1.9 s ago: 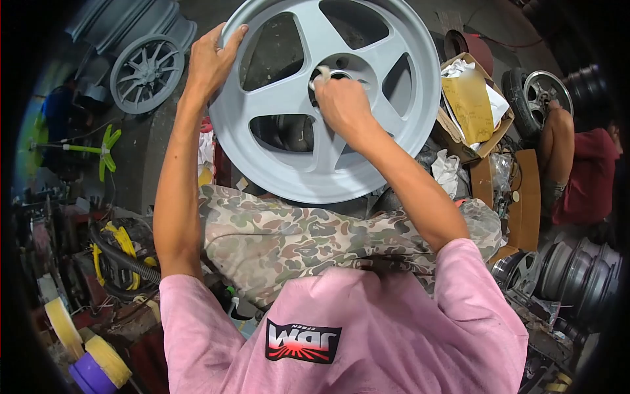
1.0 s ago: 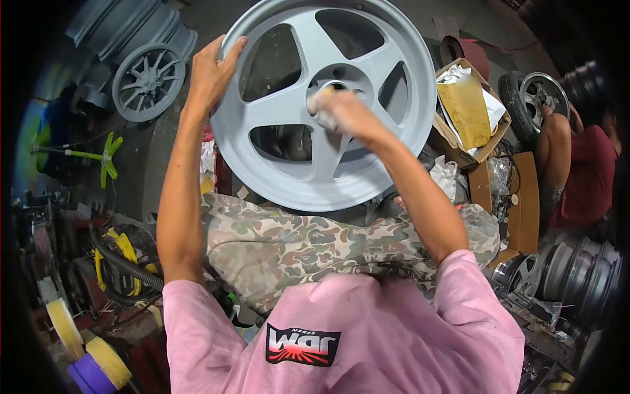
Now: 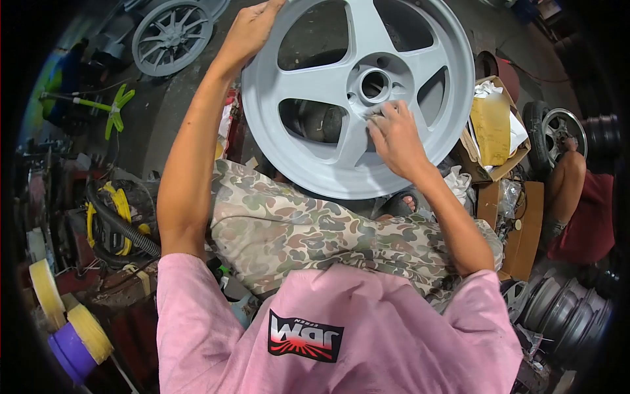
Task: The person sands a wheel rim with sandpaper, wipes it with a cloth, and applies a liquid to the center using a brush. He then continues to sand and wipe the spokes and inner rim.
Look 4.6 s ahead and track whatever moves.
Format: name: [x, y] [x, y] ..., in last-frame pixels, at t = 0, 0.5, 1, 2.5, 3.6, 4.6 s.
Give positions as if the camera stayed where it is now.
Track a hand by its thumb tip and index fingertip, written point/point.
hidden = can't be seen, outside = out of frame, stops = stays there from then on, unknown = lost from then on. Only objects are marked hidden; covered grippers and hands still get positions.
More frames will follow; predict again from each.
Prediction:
folded piece of sandpaper: [380, 110] [366, 170] [335, 181] [475, 91] [373, 188] [313, 179]
left hand: outside/[287, 6] [278, 0]/[293, 1] [281, 0]/[297, 1] outside [263, 2]/[278, 2] [259, 1]/[277, 4]
right hand: [371, 128]/[372, 123] [370, 189]/[367, 172] [335, 196]/[333, 191] [467, 94]/[471, 85] [386, 204]/[383, 197] [323, 195]/[314, 183]

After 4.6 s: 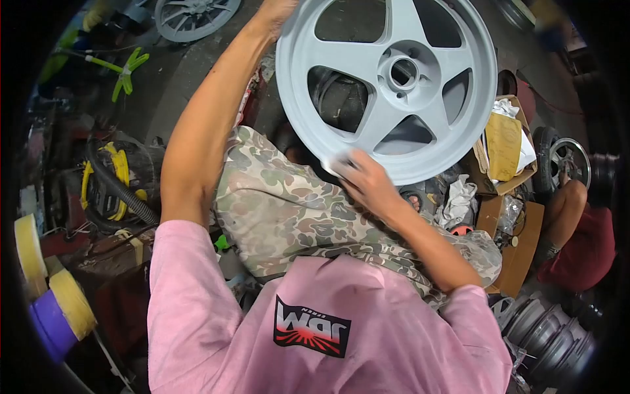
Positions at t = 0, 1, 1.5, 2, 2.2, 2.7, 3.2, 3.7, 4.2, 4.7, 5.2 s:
light grey five-spoke wheel rim: [392, 73] [395, 75] [399, 73] [402, 71] [401, 76] stops
folded piece of sandpaper: [336, 163] [311, 157] outside outside [313, 92] [312, 59] [358, 169] [408, 11] [357, 150] [334, 127] [319, 62]
left hand: outside outside outside outside outside outside outside outside outside [339, 2]/outside [338, 0]/outside
right hand: [343, 180]/[337, 167] [335, 172]/[316, 158] outside outside [322, 129]/[305, 108] [296, 91]/[301, 68] [362, 184]/[362, 181] [425, 4]/[413, 5] [362, 138]/[355, 143] [329, 137]/[332, 130] [313, 73]/[315, 63]

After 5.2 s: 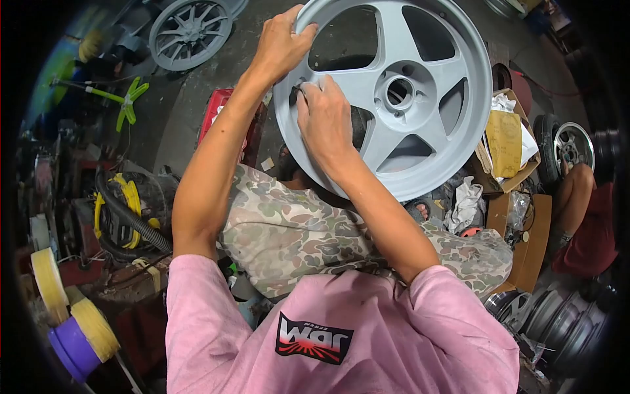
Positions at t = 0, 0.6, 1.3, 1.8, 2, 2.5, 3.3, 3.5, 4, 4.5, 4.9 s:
folded piece of sandpaper: [305, 89] [335, 157] [430, 165] [389, 178] [457, 147] [449, 151] [444, 143] [447, 143] [455, 93] [463, 60] [467, 62]
right hand: [301, 101]/[302, 90] [338, 172]/[335, 163] [430, 179]/[427, 171] [395, 189]/[395, 185] [448, 156]/[450, 154] [447, 149]/[448, 152] [439, 144]/[442, 141] [437, 144]/[444, 137] [443, 97]/[449, 88] [456, 58]/[456, 61] [460, 61]/[461, 53]

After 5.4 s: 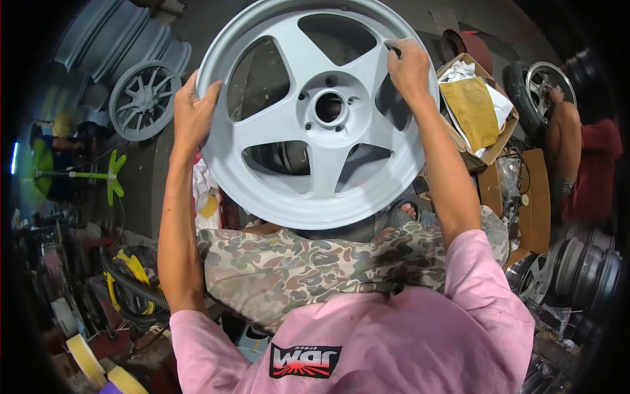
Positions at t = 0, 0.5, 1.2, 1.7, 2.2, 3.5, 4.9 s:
folded piece of sandpaper: [393, 47] [327, 7] [418, 119] [335, 10] [289, 26] [303, 24] [375, 79]
left hand: [218, 85]/[218, 74] [219, 83]/[217, 69] [218, 84]/[217, 69] [219, 74]/[222, 74] [215, 72]/[220, 70] [214, 75]/[220, 79] [219, 83]/[213, 78]
right hand: [390, 50]/[388, 42] [331, 24]/[318, 10] [414, 118]/[415, 112] [327, 17]/[325, 10] [289, 41]/[279, 27] [296, 35]/[291, 25] [371, 90]/[370, 77]

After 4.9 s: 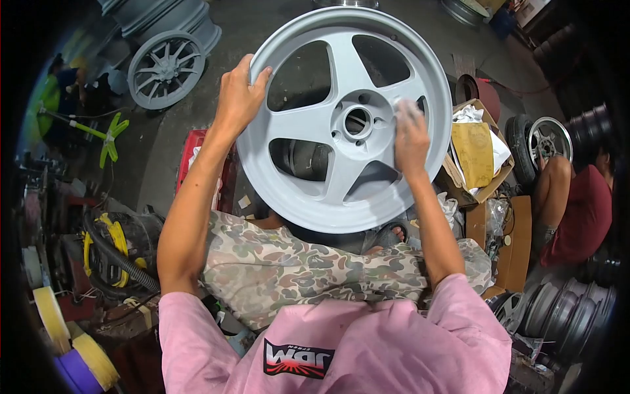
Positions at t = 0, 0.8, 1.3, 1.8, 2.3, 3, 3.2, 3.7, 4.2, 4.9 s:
light grey five-spoke wheel rim: [348, 120] [347, 121] [351, 118] [354, 118] [352, 120] [351, 120] [348, 120] [343, 113] [315, 99] [349, 132]
folded piece of sandpaper: [404, 106] [284, 119] [354, 92] [361, 71] [399, 89] [399, 107] [405, 156] [400, 145] [446, 165] [460, 145]
left hand: [269, 69]/[262, 63] [265, 62]/[266, 60] [266, 61]/[268, 57] [264, 66]/[264, 62] [263, 72]/[258, 60] [261, 70]/[254, 60] [259, 70]/[253, 60] [324, 105]/[303, 90] [292, 78]/[274, 72] [325, 119]/[301, 131]
right hand: [398, 115]/[399, 104] [295, 150]/[278, 130] [354, 113]/[343, 96] [349, 87]/[350, 68] [392, 99]/[395, 85] [385, 115]/[392, 99] [393, 163]/[402, 148] [390, 152]/[398, 138] [455, 164]/[447, 166] [452, 135]/[445, 143]

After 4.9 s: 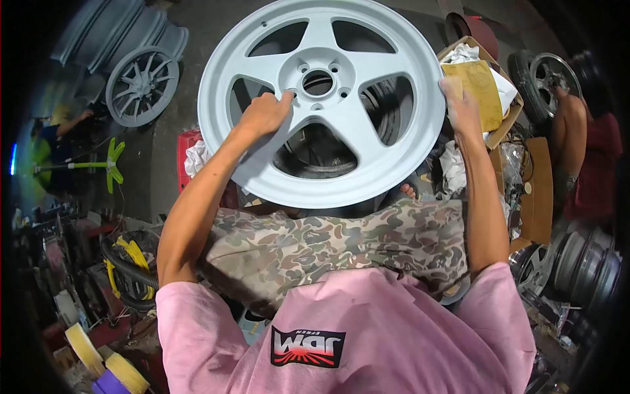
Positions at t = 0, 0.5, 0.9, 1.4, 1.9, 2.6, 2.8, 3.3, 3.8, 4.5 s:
light grey five-spoke wheel rim: [320, 97] [330, 103] [326, 106] [327, 106] [327, 101] [315, 106] [319, 103] [318, 102] [308, 101] [295, 105]
folded piece of sandpaper: [452, 87] [453, 101] [385, 194] [275, 183] [297, 195] [280, 191] [232, 151] [450, 69] [227, 59] [439, 45]
left hand: [290, 91]/[273, 109] [323, 177]/[309, 152] [369, 225]/[364, 198] [244, 187]/[253, 159] [224, 98]/[224, 107] [222, 95]/[222, 114] [223, 99]/[218, 120] [220, 84]/[219, 104] [210, 84]/[219, 104] [217, 115]/[224, 128]
right hand: [439, 77]/[435, 86] [456, 115]/[455, 100] [398, 220]/[393, 201] [290, 193]/[293, 183] [305, 213]/[290, 198] [286, 211]/[272, 197] [230, 169]/[228, 157] [444, 84]/[445, 80] [228, 67]/[227, 62] [432, 56]/[435, 47]

